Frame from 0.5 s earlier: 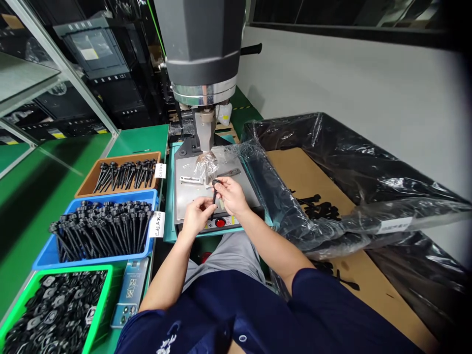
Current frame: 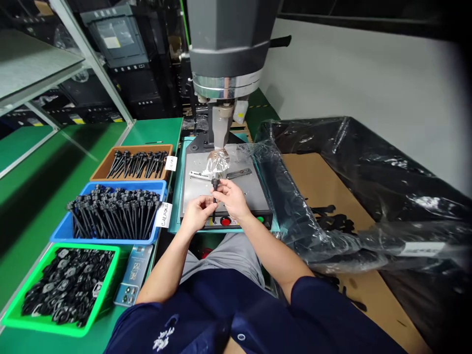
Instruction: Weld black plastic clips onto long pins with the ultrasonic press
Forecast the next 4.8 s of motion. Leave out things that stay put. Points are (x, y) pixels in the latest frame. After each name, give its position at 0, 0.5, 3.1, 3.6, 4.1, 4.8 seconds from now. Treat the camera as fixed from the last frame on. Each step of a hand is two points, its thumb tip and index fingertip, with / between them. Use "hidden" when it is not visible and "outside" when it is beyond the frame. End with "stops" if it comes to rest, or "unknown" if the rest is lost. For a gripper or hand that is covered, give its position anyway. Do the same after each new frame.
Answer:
long black pin with welded clip: (215, 194) (133, 204) hidden hidden hidden hidden
small black plastic clip: hidden hidden (169, 194) (226, 194) (256, 210) (239, 218)
long black plastic pin: hidden hidden hidden hidden (335, 246) (246, 225)
left hand: (218, 204)/(216, 203) (139, 213)/(138, 213) (173, 199)/(173, 193) (228, 201)/(231, 194) (259, 218)/(260, 209) (239, 222)/(239, 213)
right hand: (212, 193)/(216, 182) (204, 200)/(206, 193) unknown

